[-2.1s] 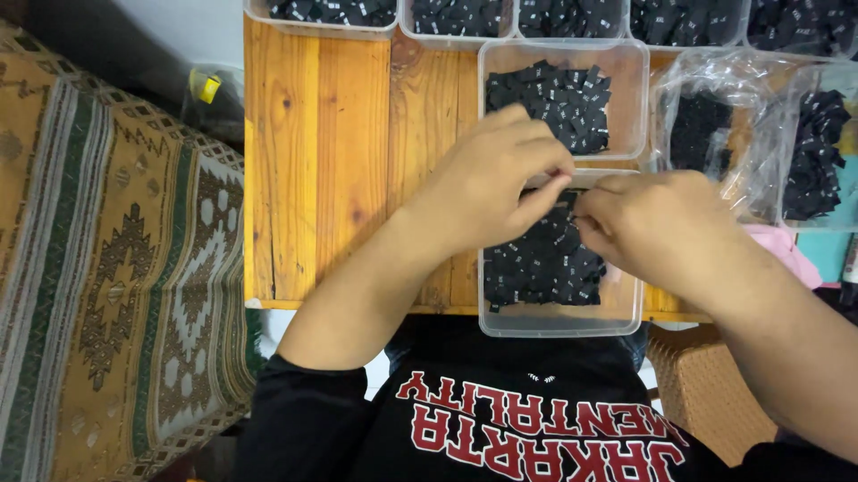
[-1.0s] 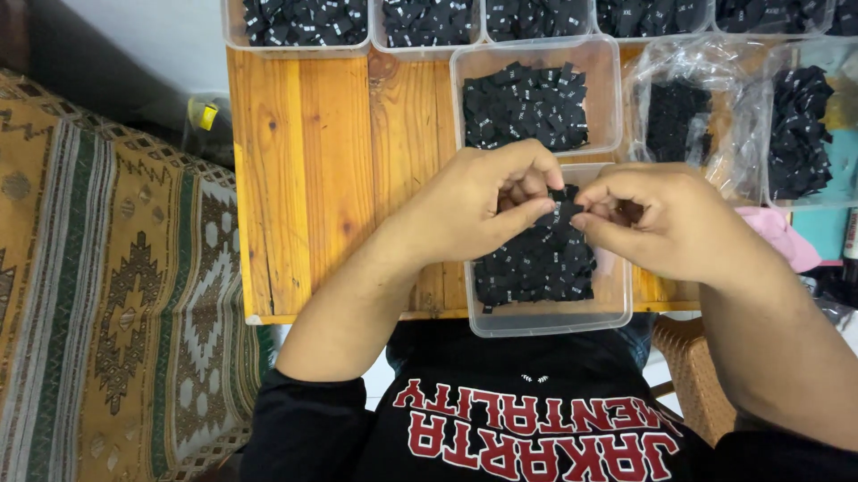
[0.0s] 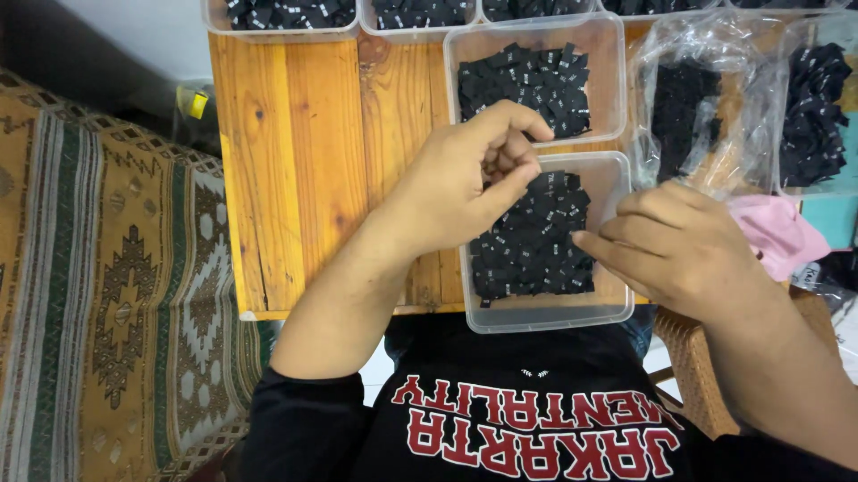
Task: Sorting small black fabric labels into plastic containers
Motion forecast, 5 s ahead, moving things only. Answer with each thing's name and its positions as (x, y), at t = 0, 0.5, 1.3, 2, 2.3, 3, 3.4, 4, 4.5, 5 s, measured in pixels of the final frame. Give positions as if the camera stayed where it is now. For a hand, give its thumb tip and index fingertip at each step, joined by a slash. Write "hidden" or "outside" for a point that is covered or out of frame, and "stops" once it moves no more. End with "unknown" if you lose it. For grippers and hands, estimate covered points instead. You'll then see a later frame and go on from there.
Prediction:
left hand: (533, 171)/(546, 142) (532, 157)/(546, 137) (521, 229)/(535, 214) (507, 222)/(526, 212) (505, 223)/(530, 214) (528, 188)/(528, 185) (513, 149)/(517, 153) (511, 144)/(511, 150) (515, 164)/(506, 158) (499, 168)/(492, 175)
right hand: (587, 241)/(581, 238) (624, 240)/(616, 247) (572, 220)/(578, 204) (563, 240)/(558, 232) (576, 230)/(559, 227) (584, 231)/(580, 236) (578, 289)/(569, 283) (574, 224)/(552, 197) (528, 273)/(509, 239) (523, 293)/(522, 245)

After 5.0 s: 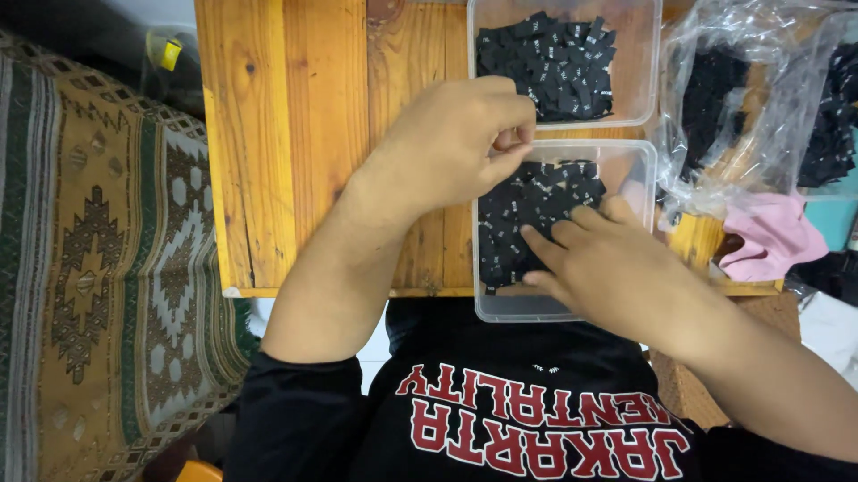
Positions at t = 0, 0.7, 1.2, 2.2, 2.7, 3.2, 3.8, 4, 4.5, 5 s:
left hand: (522, 143)/(514, 150) (526, 145)/(516, 154) (525, 144)/(514, 150) (534, 138)/(529, 142) stops
right hand: (530, 276)/(530, 227) (531, 254)/(537, 188) (542, 281)/(549, 267) (539, 235)/(543, 239) (519, 232)/(544, 237) (530, 225)/(511, 215) (533, 229)/(545, 238) (531, 227)/(529, 236) (550, 211)/(539, 205) (585, 227)/(551, 196)

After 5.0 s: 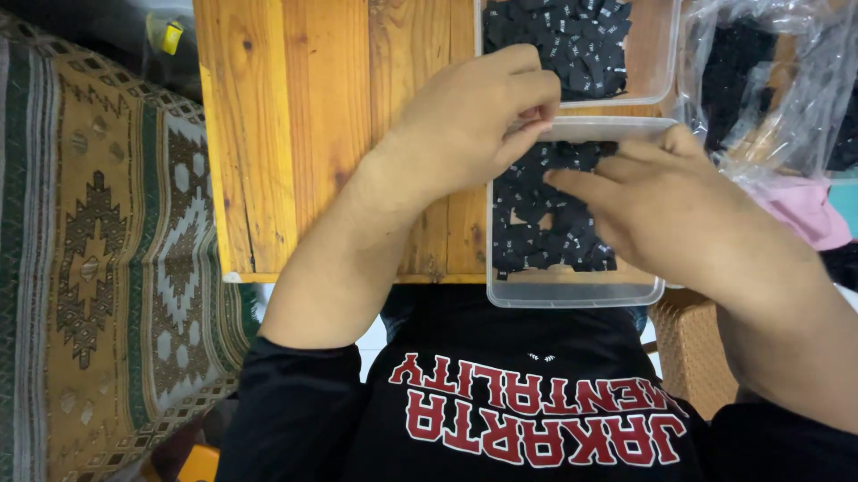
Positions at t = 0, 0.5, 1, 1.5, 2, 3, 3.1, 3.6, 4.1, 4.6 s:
right hand: (594, 213)/(558, 181) (629, 236)/(608, 246) (594, 204)/(567, 170) (585, 252)/(570, 244) (593, 199)/(554, 190) (541, 244)/(529, 165) (544, 248)/(522, 167) (573, 195)/(548, 178) (580, 229)/(575, 225) (562, 227)/(565, 227)

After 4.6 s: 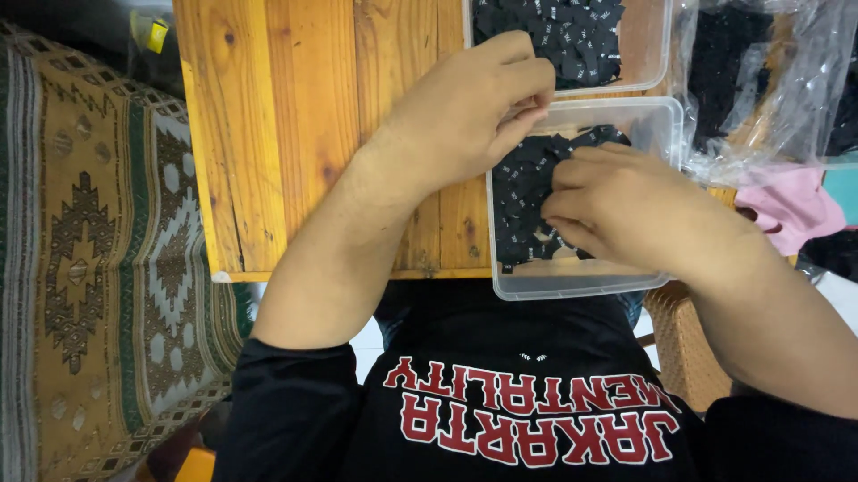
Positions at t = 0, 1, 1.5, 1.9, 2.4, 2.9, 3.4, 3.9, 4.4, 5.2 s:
right hand: (556, 220)/(558, 220) (593, 174)/(592, 158) (652, 41)/(641, 24) (669, 117)/(669, 99) (609, 199)/(567, 186) (576, 204)/(548, 192) (610, 164)/(590, 145) (581, 203)/(587, 205) (570, 205)/(546, 174) (607, 223)/(588, 214)

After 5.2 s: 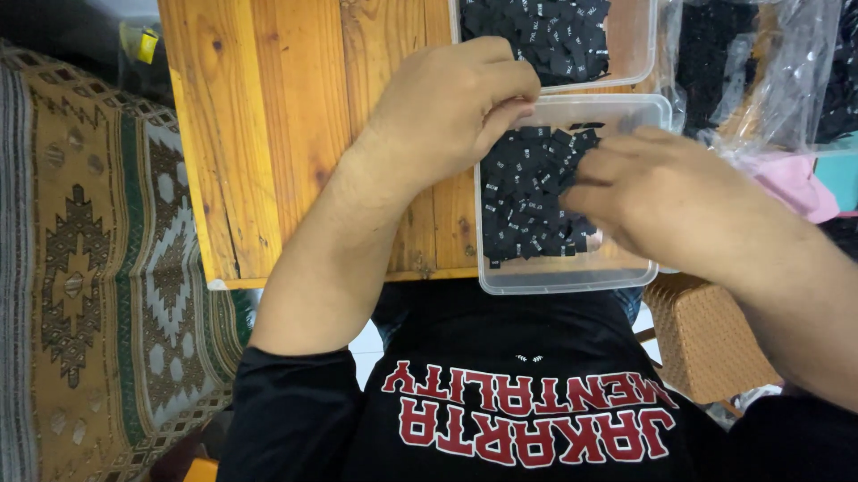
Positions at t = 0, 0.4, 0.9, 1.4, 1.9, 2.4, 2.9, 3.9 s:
clear plastic container of black labels: (570, 195) (570, 195) (570, 195) (570, 195) (570, 195) (553, 193) (543, 193) (545, 193)
left hand: (527, 104)/(521, 103) (526, 106)/(520, 103) (529, 103)/(526, 102) (528, 102)/(525, 103) (530, 102)/(525, 105) (570, 185)/(596, 176) (556, 185)/(558, 193) (515, 164)/(517, 171)
right hand: (601, 217)/(581, 208) (619, 225)/(602, 238) (620, 174)/(584, 144) (670, 156)/(665, 142) (699, 180)/(709, 174) (592, 288)/(621, 245) (589, 272)/(606, 250) (589, 275)/(612, 252)

